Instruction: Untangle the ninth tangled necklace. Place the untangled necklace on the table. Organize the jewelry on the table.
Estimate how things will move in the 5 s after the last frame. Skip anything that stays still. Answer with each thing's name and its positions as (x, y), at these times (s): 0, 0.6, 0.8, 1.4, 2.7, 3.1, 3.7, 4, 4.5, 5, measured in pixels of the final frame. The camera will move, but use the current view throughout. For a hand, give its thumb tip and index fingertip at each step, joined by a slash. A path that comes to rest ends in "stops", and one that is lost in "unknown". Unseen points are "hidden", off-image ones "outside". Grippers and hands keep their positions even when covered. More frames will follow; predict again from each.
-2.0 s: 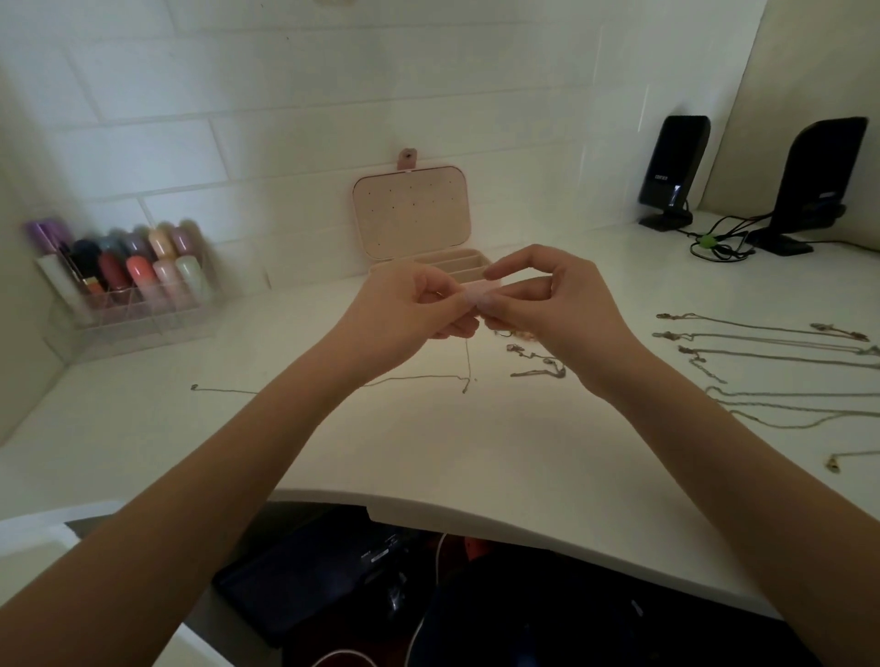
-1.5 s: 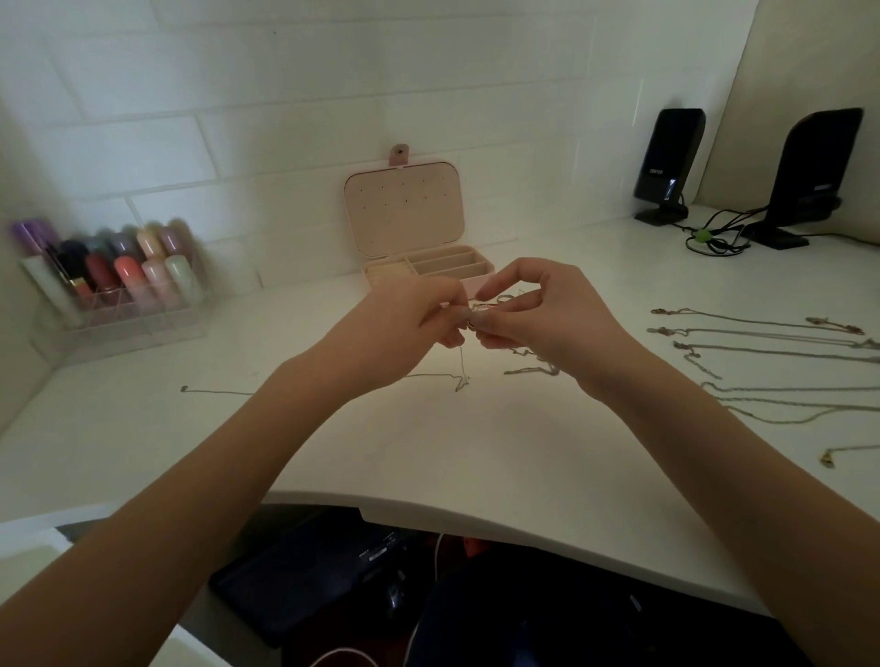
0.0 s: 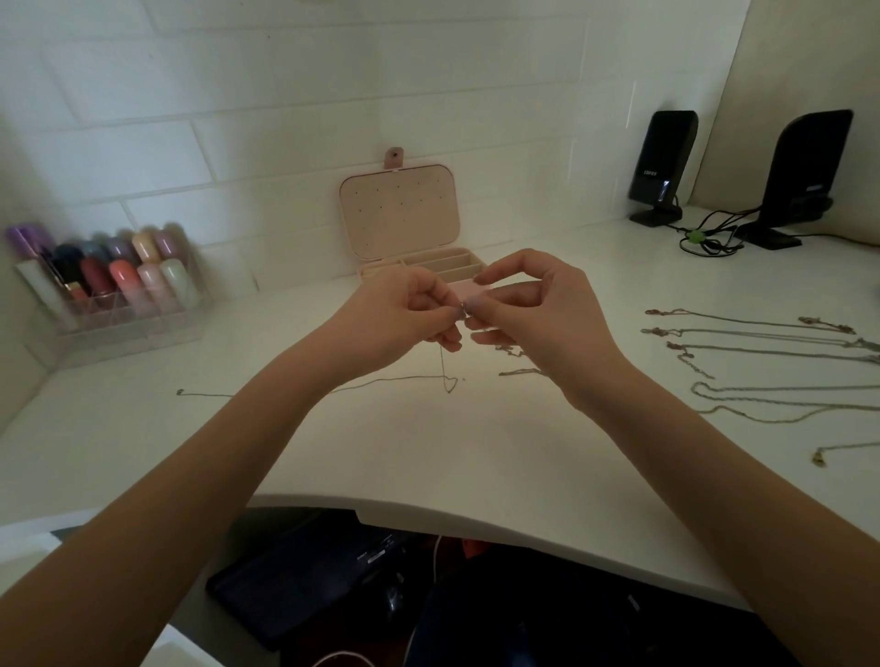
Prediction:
thin silver necklace with round pendant: (443, 369) (391, 354) (416, 359) (407, 367) (556, 319) (772, 484) (687, 458) (639, 444) (627, 459) (627, 459)
silver necklace with heart pendant: (520, 364) (520, 364) (520, 364) (520, 364) (520, 364) (520, 364) (520, 364) (520, 364) (545, 361) (550, 329)
left hand: (458, 310)/(456, 316) (437, 307)/(440, 311) (456, 302)/(456, 306) (477, 313)/(473, 321) (458, 317)/(467, 305) (682, 450)/(671, 456) (549, 404)/(553, 394) (498, 397)/(517, 407) (617, 474)/(621, 464) (534, 331)/(512, 296)
right hand: (469, 300)/(478, 285) (479, 300)/(490, 275) (471, 299)/(484, 277) (469, 293)/(486, 272) (668, 313)/(683, 297) outside (705, 363)/(695, 349) (573, 348)/(577, 334) (578, 369)/(593, 355) (558, 275)/(558, 266)

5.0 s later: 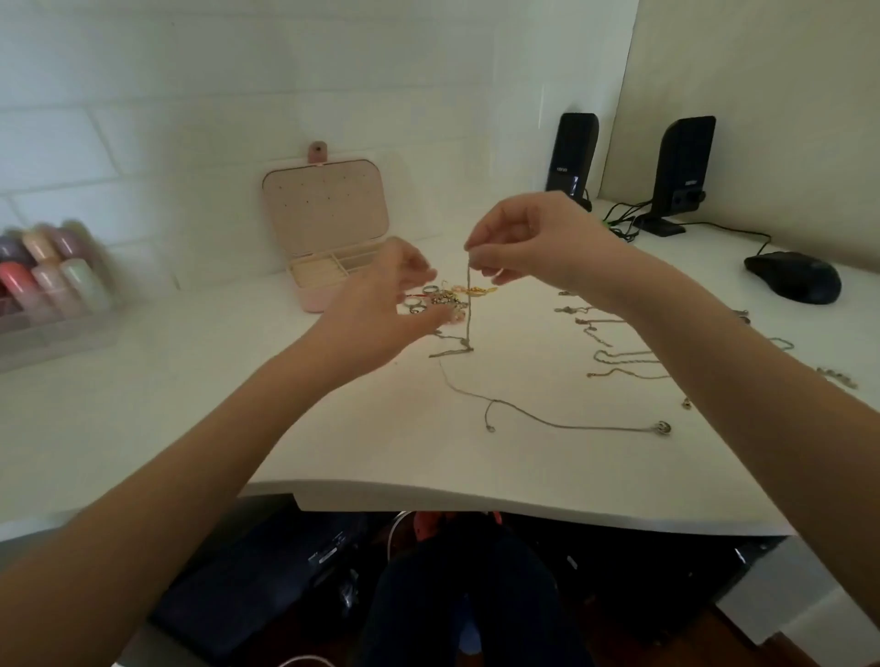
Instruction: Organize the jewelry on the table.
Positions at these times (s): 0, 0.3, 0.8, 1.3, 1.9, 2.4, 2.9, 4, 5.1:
thin silver necklace with round pendant: (543, 422) (543, 422) (543, 422) (543, 422) (543, 422) (539, 424) (510, 441) stops
silver necklace with heart pendant: (469, 309) (454, 258) (437, 238) (433, 248) (414, 349) (415, 355) (412, 362) stops
pink beaded bracelet: (447, 313) (447, 313) (447, 313) (447, 313) (447, 313) (447, 313) (446, 308) (443, 347) (469, 371)
left hand: (455, 312)/(434, 282) (475, 297)/(477, 265) (397, 284)/(410, 282) (338, 292)/(344, 302) (320, 360)/(327, 357) (306, 373)/(320, 373) (404, 317)/(421, 300) (424, 335)/(416, 334) (390, 312)/(400, 306)
right hand: (473, 259)/(473, 252) (466, 184)/(463, 177) (540, 151)/(541, 143) (541, 202)/(540, 191) (514, 328)/(508, 328) (474, 434)/(442, 415) (456, 305)/(462, 291) (456, 340)/(473, 338) (447, 319)/(473, 317)

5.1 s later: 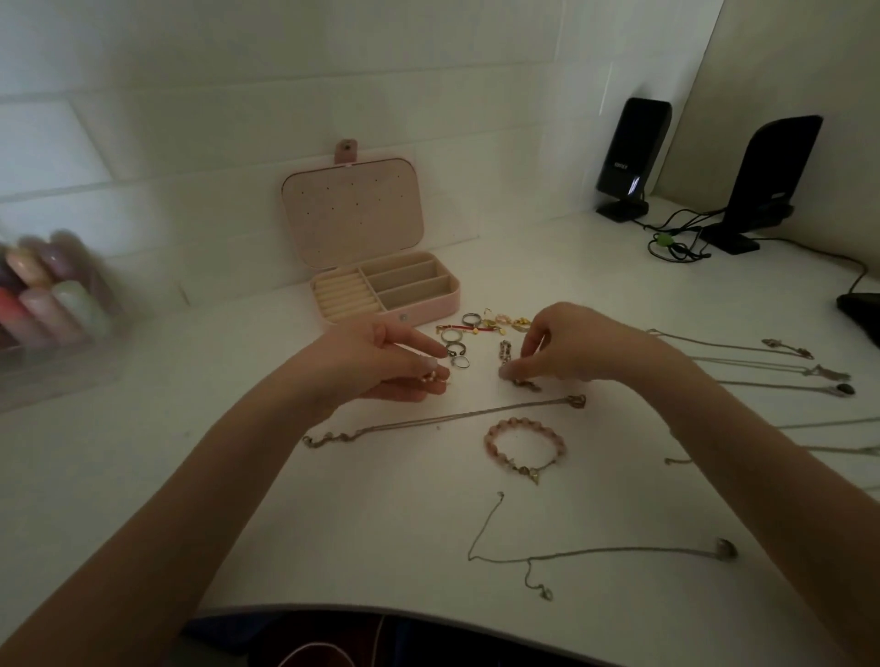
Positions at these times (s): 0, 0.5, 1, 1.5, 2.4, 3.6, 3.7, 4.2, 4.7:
silver link bracelet: (512, 367) (484, 369) (555, 371) stops
small yellow gold jewelry piece: (523, 325) (523, 325) (523, 325) (522, 323) (557, 307) stops
rose gold dangling earring: hidden hidden hidden (485, 315) (479, 296) (529, 297) stops
rose gold dangling earring: hidden hidden (506, 319) (506, 319) (506, 319) (514, 327) (515, 318) (527, 303) hidden
left hand: (434, 369)/(444, 358) (423, 333)/(423, 326) (435, 320)/(435, 318) (485, 302)/(482, 298) (472, 285)/(465, 284) (495, 303)/(498, 307) (500, 295)/(500, 300) (458, 291)/(477, 286) (433, 311)/(457, 306)
right hand: (495, 369)/(523, 364) (499, 324)/(502, 331) (550, 347)/(564, 341) (523, 310)/(534, 311) (520, 277)/(520, 273) (546, 260)/(540, 266) (545, 245)/(536, 250) (520, 292)/(528, 295) (490, 323)/(499, 321)

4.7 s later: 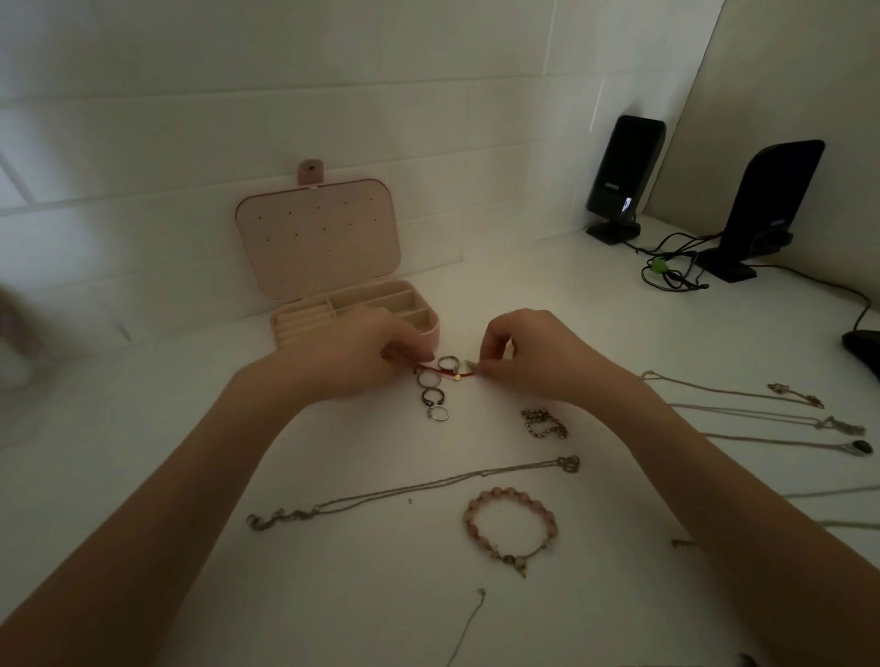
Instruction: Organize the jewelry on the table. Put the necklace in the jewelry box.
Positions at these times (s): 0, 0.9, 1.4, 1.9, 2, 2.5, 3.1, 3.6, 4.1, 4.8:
silver necklace with heart pendant: (419, 487) (419, 487) (419, 487) (419, 487) (419, 487) (419, 487) (451, 487) (402, 257) (382, 266) (372, 259)
red cord and gold bracelet: (451, 371) (505, 353) (535, 391) hidden hidden hidden hidden (538, 389) stops
silver ring: (448, 363) (499, 376) stops
pink jewelry box: (334, 283) (334, 283) (334, 283) (332, 291) (327, 295) (316, 307) stops
left hand: (407, 353)/(436, 346) (389, 392)/(446, 385) (361, 332)/(382, 316) (288, 344)/(293, 302) (278, 349)/(285, 305) (389, 399)/(395, 395) (507, 425)/(512, 378) (372, 286)/(380, 281) (349, 319)/(356, 308) (345, 310)/(349, 301)
right hand: (472, 364)/(482, 362) (501, 315)/(511, 317) (547, 384)/(554, 375) (430, 359)/(400, 323) (427, 365)/(395, 336) (498, 424)/(508, 410) (511, 405)/(521, 395) (509, 165)/(522, 171) (436, 151)/(445, 159) (423, 146)/(432, 154)

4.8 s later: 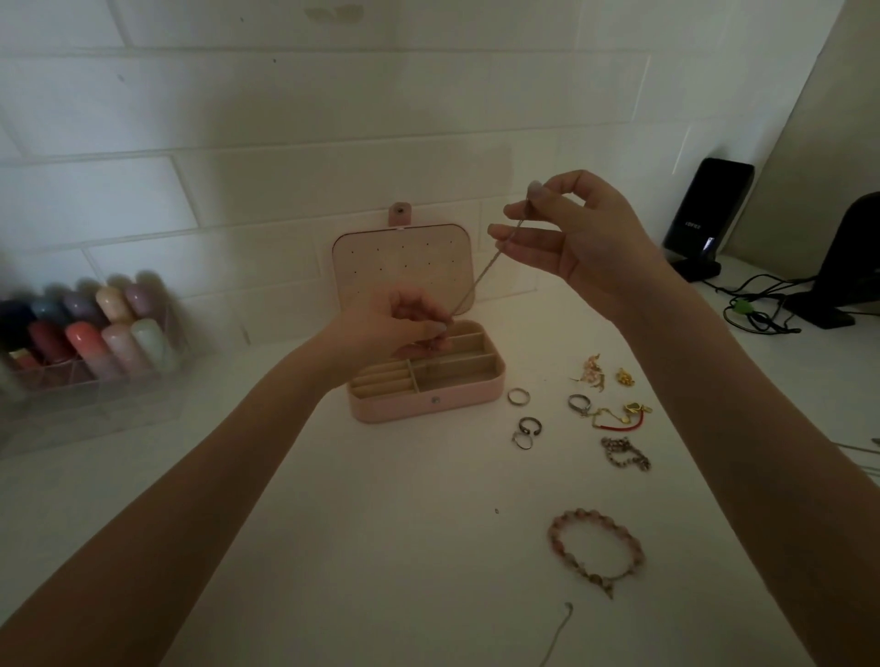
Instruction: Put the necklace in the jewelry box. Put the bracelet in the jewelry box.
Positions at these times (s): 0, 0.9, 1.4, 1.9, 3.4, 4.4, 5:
thin silver necklace with round pendant: (557, 634) (557, 634) (557, 634) (557, 634) (557, 634) (579, 385) (482, 289)
silver necklace with heart pendant: (473, 286) (455, 351) (466, 359) (455, 381) hidden hidden hidden
left hand: (442, 330)/(446, 322) (433, 353)/(453, 309) (455, 361)/(456, 359) (430, 359)/(432, 361) (698, 644)/(686, 619) (565, 432)/(591, 450) (445, 331)/(441, 335)
right hand: (531, 190)/(539, 197) (452, 286)/(461, 283) (481, 343)/(487, 338) (490, 362)/(485, 345) (758, 658)/(759, 620) (741, 354)/(754, 359) (563, 198)/(573, 204)

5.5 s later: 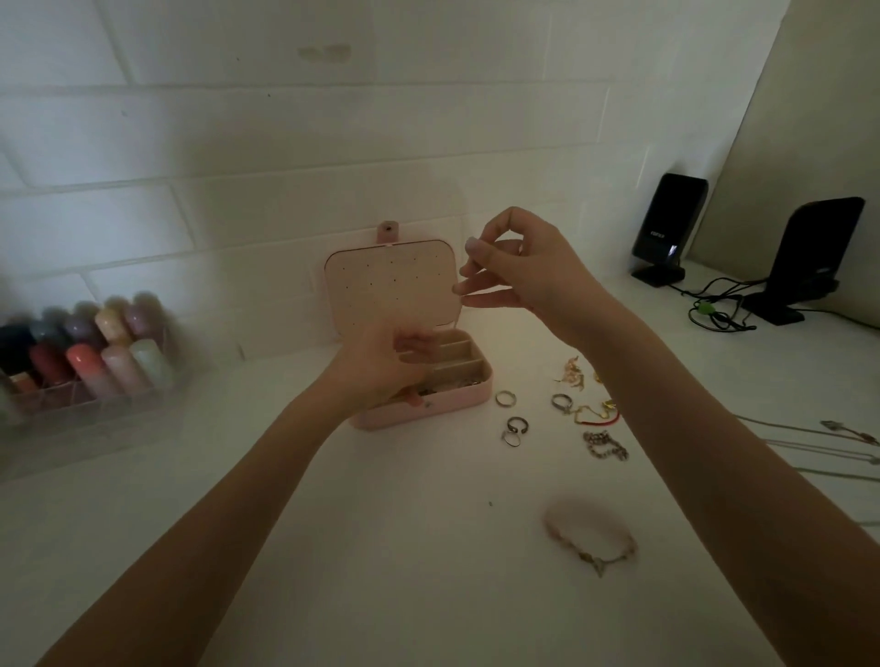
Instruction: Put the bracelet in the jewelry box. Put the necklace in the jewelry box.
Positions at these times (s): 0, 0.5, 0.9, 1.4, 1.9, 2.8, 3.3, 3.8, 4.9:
thin silver necklace with round pendant: (458, 316) (459, 364) (455, 380) hidden hidden hidden hidden hidden hidden
thin gold necklace: outside outside outside outside outside outside outside (726, 343) (486, 305)
left hand: (438, 367)/(443, 339) (416, 354)/(418, 350) (430, 384)/(435, 382) (502, 386)/(511, 383) outside/(865, 557) outside outside (627, 375)/(649, 374) (425, 364)/(436, 345)
right hand: (466, 244)/(480, 248) (473, 328)/(485, 329) (475, 367)/(481, 359) (562, 388)/(565, 384) outside outside outside (740, 249)/(736, 239) (511, 266)/(501, 257)

